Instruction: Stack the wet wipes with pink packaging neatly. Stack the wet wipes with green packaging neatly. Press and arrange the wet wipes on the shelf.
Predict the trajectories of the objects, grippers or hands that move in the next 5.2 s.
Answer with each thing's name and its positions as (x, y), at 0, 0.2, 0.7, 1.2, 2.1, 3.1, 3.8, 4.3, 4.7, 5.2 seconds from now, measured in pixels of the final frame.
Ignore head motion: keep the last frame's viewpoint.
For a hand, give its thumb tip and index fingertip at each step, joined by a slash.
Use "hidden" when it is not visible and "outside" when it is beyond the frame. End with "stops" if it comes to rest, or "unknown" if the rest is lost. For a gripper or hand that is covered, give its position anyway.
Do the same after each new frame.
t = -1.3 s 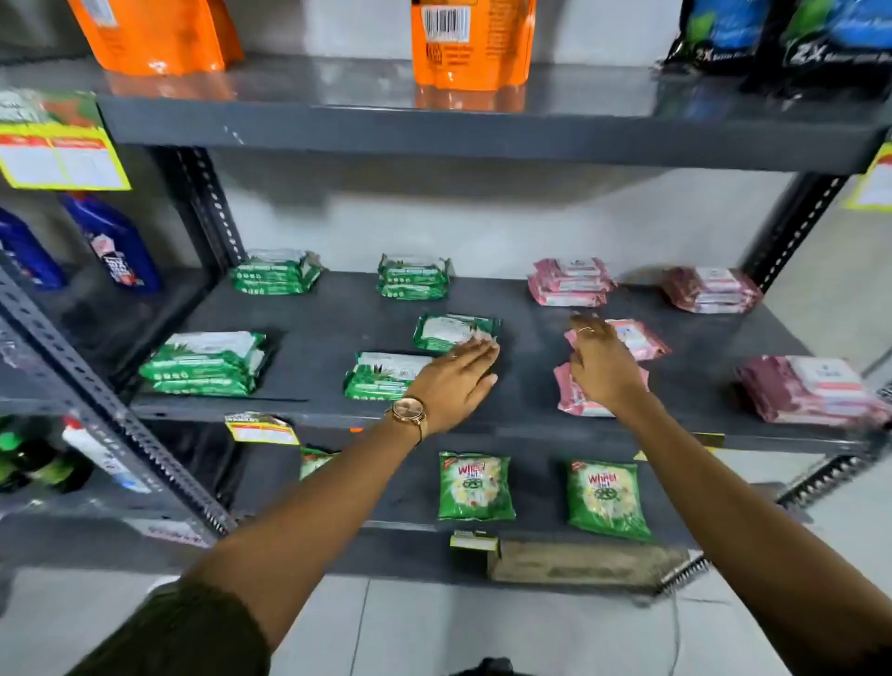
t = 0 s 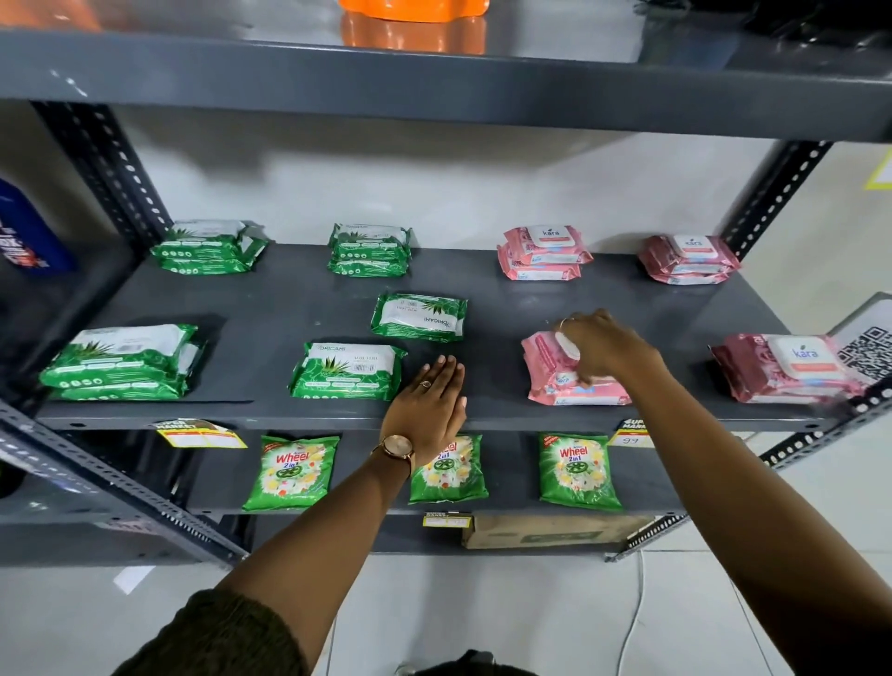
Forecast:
green wet wipes pack: (420, 316) (420, 316) (420, 316) (420, 316) (429, 316) (355, 353) (351, 366) (348, 356) stops
left hand: (459, 399)/(453, 373) (458, 400)/(453, 373) (459, 399)/(453, 373) (460, 400)/(452, 377) (418, 332)/(414, 285) (360, 393)/(369, 322) (319, 329)/(366, 305) (366, 390)/(347, 353) (360, 393)/(357, 350) (377, 351)/(352, 312)
right hand: (592, 384)/(566, 338) (584, 387)/(566, 328) (622, 327)/(609, 305) (584, 386)/(572, 326) (454, 380)/(481, 347) (452, 384)/(483, 350) (455, 384)/(483, 350) (456, 387)/(483, 351) (454, 385)/(484, 350) (550, 340)/(576, 303)

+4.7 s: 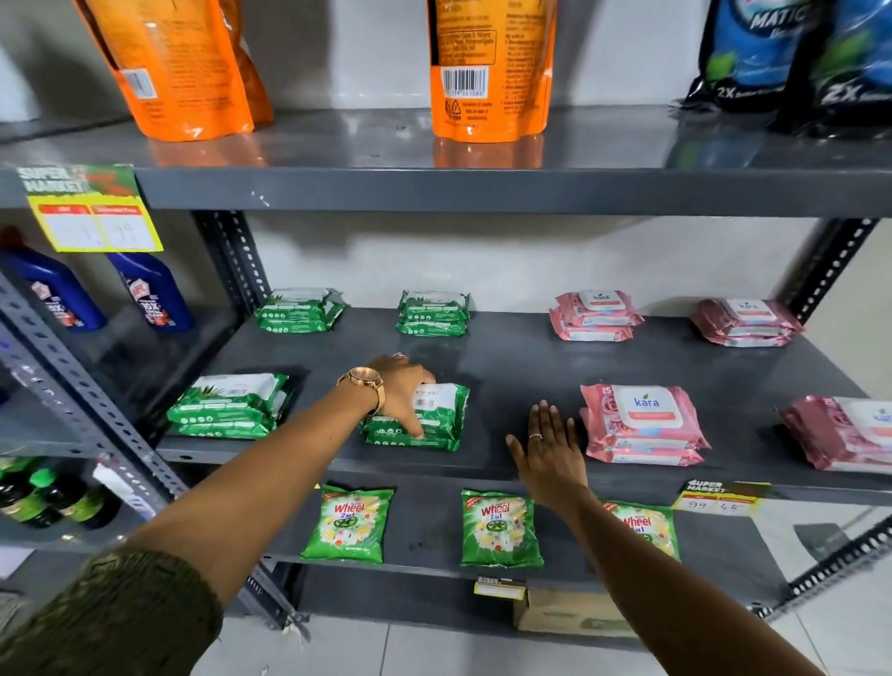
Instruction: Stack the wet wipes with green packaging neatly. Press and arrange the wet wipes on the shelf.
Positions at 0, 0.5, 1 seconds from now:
left hand: (427, 438)/(424, 399) (443, 400)/(421, 365) (442, 407)/(418, 371)
right hand: (513, 435)/(540, 404) (605, 394)/(630, 360) (613, 408)/(639, 376)

